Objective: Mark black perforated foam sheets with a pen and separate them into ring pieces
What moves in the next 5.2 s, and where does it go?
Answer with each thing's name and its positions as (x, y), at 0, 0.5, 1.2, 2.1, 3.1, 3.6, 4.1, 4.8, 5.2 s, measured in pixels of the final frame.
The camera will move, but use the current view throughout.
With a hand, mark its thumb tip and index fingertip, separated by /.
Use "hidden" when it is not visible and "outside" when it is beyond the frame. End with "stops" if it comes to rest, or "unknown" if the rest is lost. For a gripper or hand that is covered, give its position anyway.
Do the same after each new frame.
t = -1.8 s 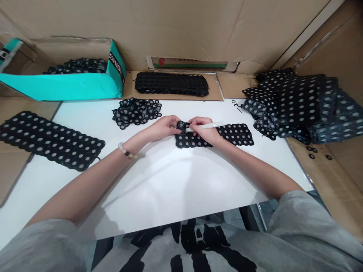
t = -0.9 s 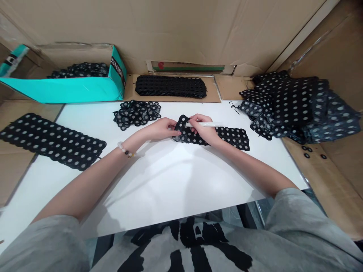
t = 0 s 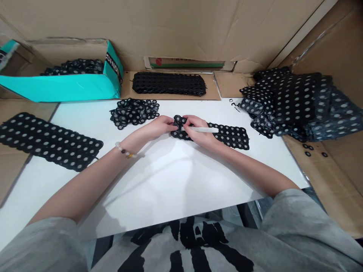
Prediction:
white pen: (201, 129) (205, 119) (205, 122) (203, 127) (205, 122) (203, 127) (207, 118) (208, 120) (206, 123)
black perforated foam sheet: (209, 134) (209, 134) (206, 134) (206, 134) (202, 134) (202, 134) (199, 133) (196, 132) (195, 132)
left hand: (180, 130)/(174, 131) (184, 133)/(174, 132) (182, 130)/(179, 130) (182, 131)/(179, 131) (183, 130)/(176, 130) (183, 131)/(179, 130) (187, 135)/(184, 122) (183, 128)/(177, 122) (182, 125)/(178, 120)
right hand: (184, 126)/(187, 131) (188, 117)/(190, 121) (187, 121)/(191, 127) (186, 125)/(189, 130) (188, 123)/(192, 128) (186, 124)/(191, 129) (188, 116)/(194, 122) (187, 118)/(194, 123) (188, 121)/(192, 125)

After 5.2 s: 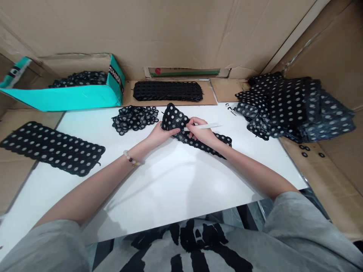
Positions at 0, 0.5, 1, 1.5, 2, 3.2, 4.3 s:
black perforated foam sheet: (193, 136) (190, 134) (189, 134) (188, 134) (188, 135) (185, 133) (182, 131)
right hand: (186, 125)/(190, 129) (189, 117)/(195, 122) (186, 119)/(193, 125) (187, 119)/(193, 125) (185, 126)/(188, 131) (185, 126)/(189, 130) (184, 120)/(191, 127)

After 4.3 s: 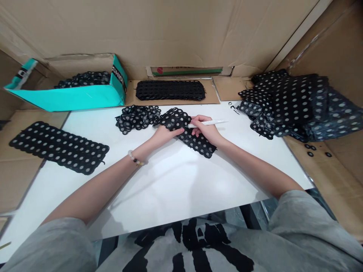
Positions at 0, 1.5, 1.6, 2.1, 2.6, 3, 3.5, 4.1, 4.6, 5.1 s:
white pen: (207, 123) (206, 128) (204, 129) (205, 127) (204, 128) (207, 126) (205, 128) (205, 127) (212, 125) (205, 136)
left hand: (184, 130)/(180, 119) (184, 127)/(182, 120) (185, 127)/(182, 120) (180, 120)/(178, 123) (178, 119)/(177, 123) (185, 128)/(182, 124) (183, 126)/(183, 122) (185, 128)/(183, 123) (184, 126)/(182, 122) (184, 132)/(181, 128)
right hand: (187, 119)/(193, 125) (187, 123)/(191, 128) (186, 125)/(190, 129) (187, 123)/(192, 128) (187, 123)/(190, 128) (187, 120)/(192, 127) (185, 126)/(190, 131) (186, 124)/(190, 129) (193, 117)/(196, 123) (190, 136)/(188, 132)

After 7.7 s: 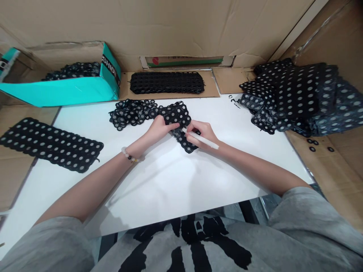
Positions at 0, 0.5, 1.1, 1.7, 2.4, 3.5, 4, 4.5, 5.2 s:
black perforated foam sheet: (178, 116) (178, 116) (178, 115) (177, 114) (176, 113) (177, 115) (174, 110) (175, 110) (173, 112)
left hand: (181, 125)/(177, 121) (181, 124)/(177, 118) (183, 124)/(180, 121) (181, 126)/(171, 128) (180, 124)/(168, 125) (182, 131)/(178, 125) stops

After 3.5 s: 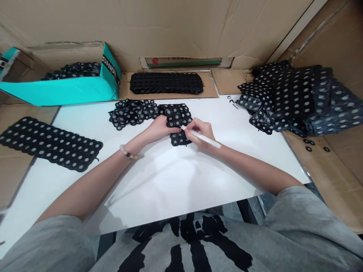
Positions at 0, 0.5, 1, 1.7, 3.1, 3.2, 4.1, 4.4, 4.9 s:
black perforated foam sheet: (176, 115) (173, 110) (174, 110) (172, 113) (169, 110) (169, 110) (168, 109) stops
left hand: (181, 131)/(177, 125) (181, 124)/(177, 122) (181, 125)/(179, 125) unknown

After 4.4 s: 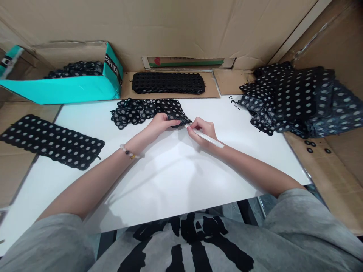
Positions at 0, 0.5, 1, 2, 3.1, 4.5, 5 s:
white pen: (205, 137) (204, 138) (199, 139) (197, 137) (206, 138) (213, 134) (206, 131)
left hand: (182, 123)/(166, 124) (183, 124)/(168, 126) (181, 122)/(170, 125) (183, 125)/(170, 124) (183, 126)/(167, 129) (183, 126)/(174, 130) (181, 125)/(172, 128)

